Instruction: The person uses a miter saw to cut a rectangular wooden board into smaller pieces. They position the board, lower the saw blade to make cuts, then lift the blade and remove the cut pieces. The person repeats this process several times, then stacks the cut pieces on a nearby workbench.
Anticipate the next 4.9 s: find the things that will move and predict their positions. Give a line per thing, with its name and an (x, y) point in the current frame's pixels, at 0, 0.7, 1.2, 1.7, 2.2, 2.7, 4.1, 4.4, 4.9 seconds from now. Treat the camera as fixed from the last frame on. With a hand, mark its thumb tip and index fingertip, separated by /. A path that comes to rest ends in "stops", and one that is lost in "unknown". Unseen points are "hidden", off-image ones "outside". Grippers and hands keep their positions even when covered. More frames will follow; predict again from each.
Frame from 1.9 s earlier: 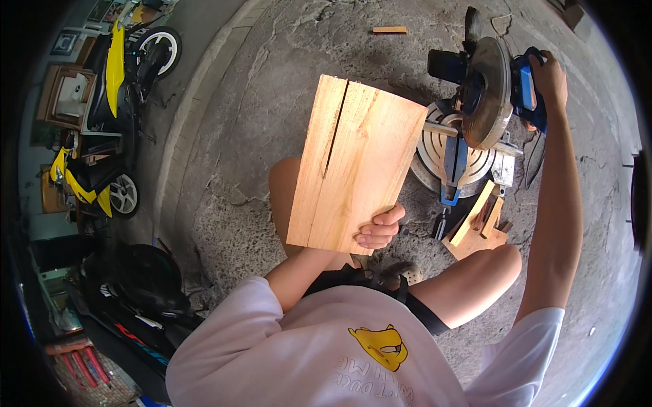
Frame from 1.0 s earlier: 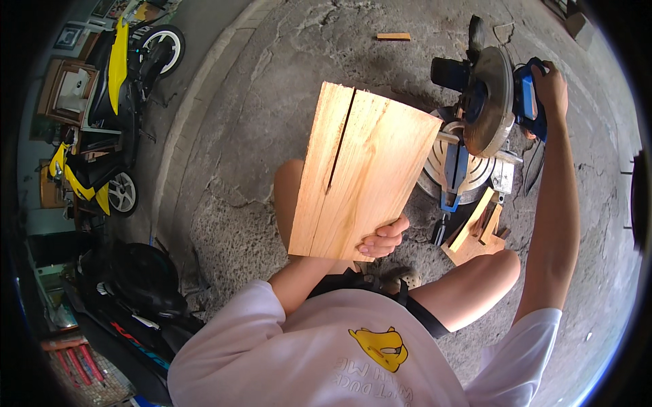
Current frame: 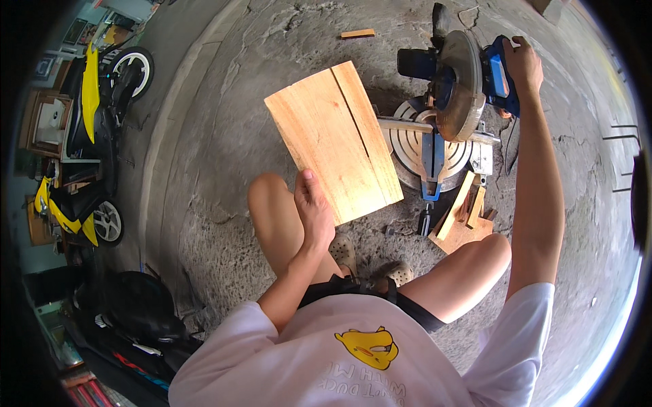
rectangular wooden board: (338, 142) (377, 202) (390, 151) (389, 170) (393, 180) (384, 181) (387, 209) (395, 216) (406, 200)
left hand: (306, 170)/(318, 163) (328, 184)/(326, 192) (354, 169)/(350, 152) (359, 174)/(354, 163) (364, 185)/(357, 172) (354, 181)/(350, 171) (374, 186)/(376, 178) (389, 196)/(396, 185) (353, 142)/(347, 136)
right hand: (505, 41)/(514, 39) (476, 162)/(415, 165) (427, 190)/(431, 160) (418, 195)/(427, 174) (431, 190)/(437, 191) (512, 198)/(513, 202) (478, 204)/(474, 201) (447, 211)/(443, 194) (439, 220)/(440, 211)

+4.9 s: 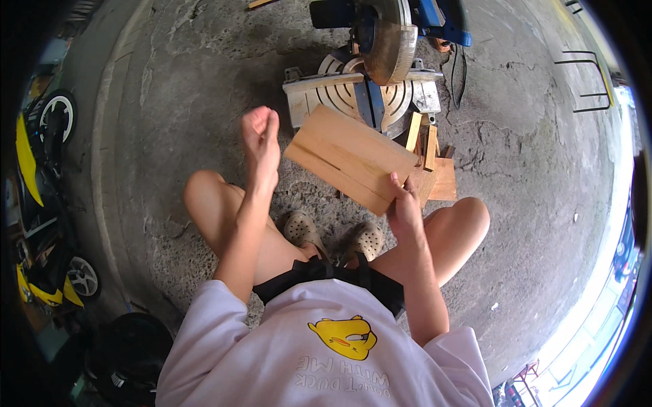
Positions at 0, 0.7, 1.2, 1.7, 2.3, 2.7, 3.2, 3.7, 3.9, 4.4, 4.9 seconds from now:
rectangular wooden board: (352, 160) (350, 146) (323, 173) (364, 136) (365, 123) (367, 123) (363, 120) (363, 118) (364, 118) (340, 153) (295, 148)
blue and silver miter saw head: (389, 28) (389, 28) (389, 28) (389, 28) (399, 35) (386, 54) (370, 79) (367, 84) (366, 82) (401, 51) (400, 30)
left hand: (275, 113)/(269, 109) (329, 157)/(325, 149) (325, 150)/(323, 139) (349, 144)/(341, 148) (358, 122)/(345, 133) (359, 120)/(350, 135) (357, 119)/(347, 127) (358, 119)/(348, 127) (357, 118)/(349, 126) (312, 136)/(334, 143) (302, 130)/(327, 153)
right hand: (395, 173)/(393, 162) (397, 185)/(395, 184) (372, 173)/(386, 146) (386, 164)/(388, 163) outside unknown

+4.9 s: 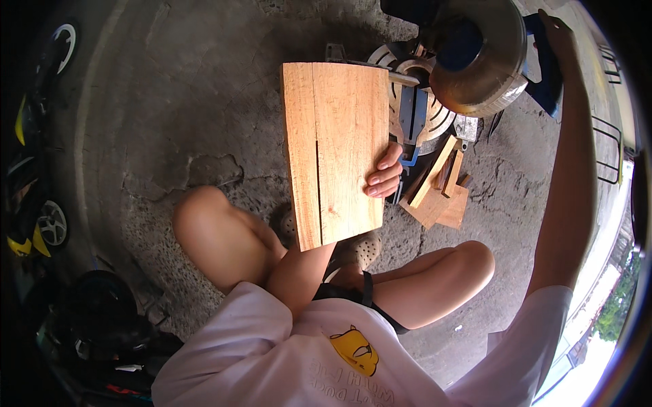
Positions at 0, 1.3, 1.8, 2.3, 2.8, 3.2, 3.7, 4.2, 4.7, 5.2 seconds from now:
rectangular wooden board: (337, 151) (382, 176) (384, 146) (393, 128) (397, 127) stops
blue and silver miter saw head: (477, 53) (478, 53) (481, 58) (485, 72) (450, 103) (443, 104) (436, 108) (432, 108) stops
left hand: (352, 133)/(374, 168) (395, 166)/(408, 209) (370, 127)/(360, 144) (382, 124)/(371, 135) (385, 126)/(378, 130) (389, 124)/(380, 129) (390, 123)/(379, 127) stops
right hand: (541, 13)/(547, 18) (545, 28)/(551, 26) (534, 13)/(539, 20) (555, 32)/(554, 35) (541, 107)/(547, 105) (537, 114)/(544, 113) (527, 127)/(538, 125) (520, 134)/(534, 127) (521, 137)/(535, 131) (521, 143)/(532, 130)

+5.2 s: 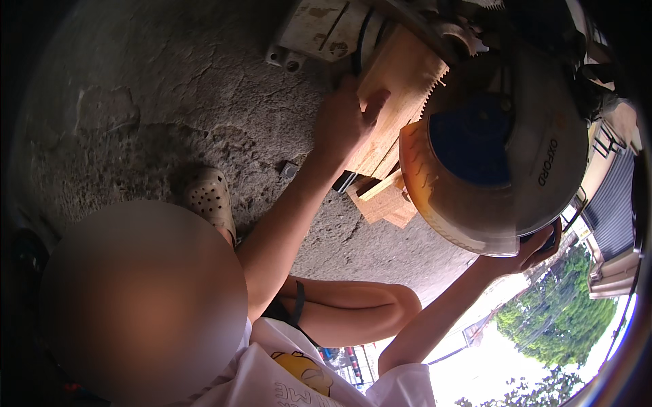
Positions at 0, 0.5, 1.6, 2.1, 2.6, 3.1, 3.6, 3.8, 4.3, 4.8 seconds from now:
blue and silver miter saw head: (493, 148) (501, 152) (508, 147) (491, 144) (489, 145) (492, 144) (503, 141) (505, 143) (502, 145) (491, 146)
left hand: (388, 95)/(359, 93) (392, 90)/(357, 70) (383, 92)/(356, 63) (384, 93)/(360, 68) (389, 92)/(361, 68) (387, 91)/(363, 65) (387, 86)/(369, 69) (387, 87)/(367, 69) (388, 90)/(366, 71) (391, 91)/(362, 69)
right hand: (542, 229)/(556, 217) (544, 220)/(569, 215) (586, 250)/(580, 210) (558, 256)/(556, 216) (555, 257)/(553, 215) (559, 254)/(559, 215) (572, 236)/(576, 210) (581, 245)/(577, 206) (571, 246)/(569, 211) (556, 257)/(555, 214)

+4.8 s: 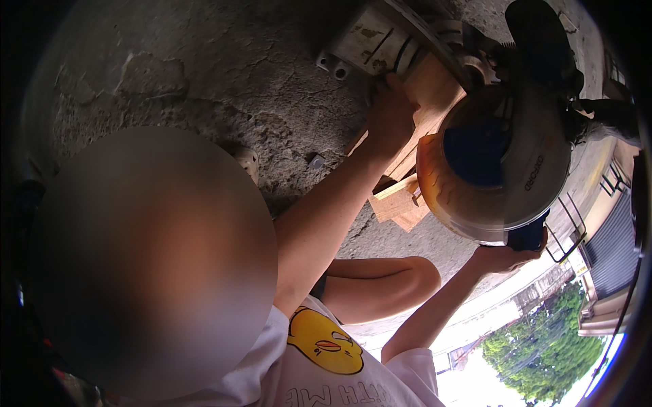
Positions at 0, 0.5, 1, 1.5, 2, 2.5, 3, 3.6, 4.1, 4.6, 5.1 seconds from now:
rectangular wooden board: (423, 110) (423, 110) (425, 106) (422, 104) (420, 101) (422, 101) (426, 102) (428, 100) stops
blue and silver miter saw head: (494, 163) (493, 160) (496, 162) (501, 163) hidden hidden hidden (506, 159) stops

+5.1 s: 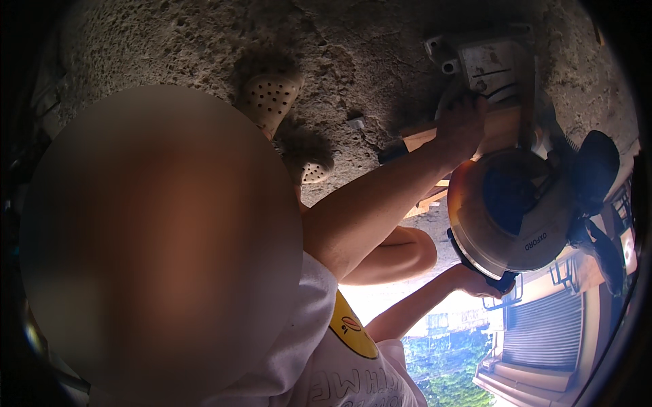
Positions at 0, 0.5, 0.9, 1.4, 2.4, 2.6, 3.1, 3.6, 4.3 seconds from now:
rectangular wooden board: (489, 130) (488, 129) (488, 129) (487, 128) (456, 117) (451, 119) (452, 121) (455, 124) (436, 89)
blue and silver miter saw head: (514, 211) (514, 208) (514, 208) (515, 207) (534, 191) (523, 189) (531, 199) (538, 212) (575, 205)
left hand: (482, 133)/(474, 107) (481, 132)/(474, 105) (479, 128)/(475, 105) (480, 131)/(474, 104) (467, 101)/(458, 64) (467, 109)/(460, 64) (469, 111)/(462, 61) (467, 111)/(462, 82) (445, 81)/(438, 49)
right hand: (502, 300)/(513, 277) (503, 298)/(514, 277) (501, 296)/(513, 277) (502, 295)/(513, 274) (559, 287)/(557, 271) (547, 290)/(544, 275) (578, 278)/(572, 262) (598, 274)/(589, 257) (588, 253)/(586, 244)

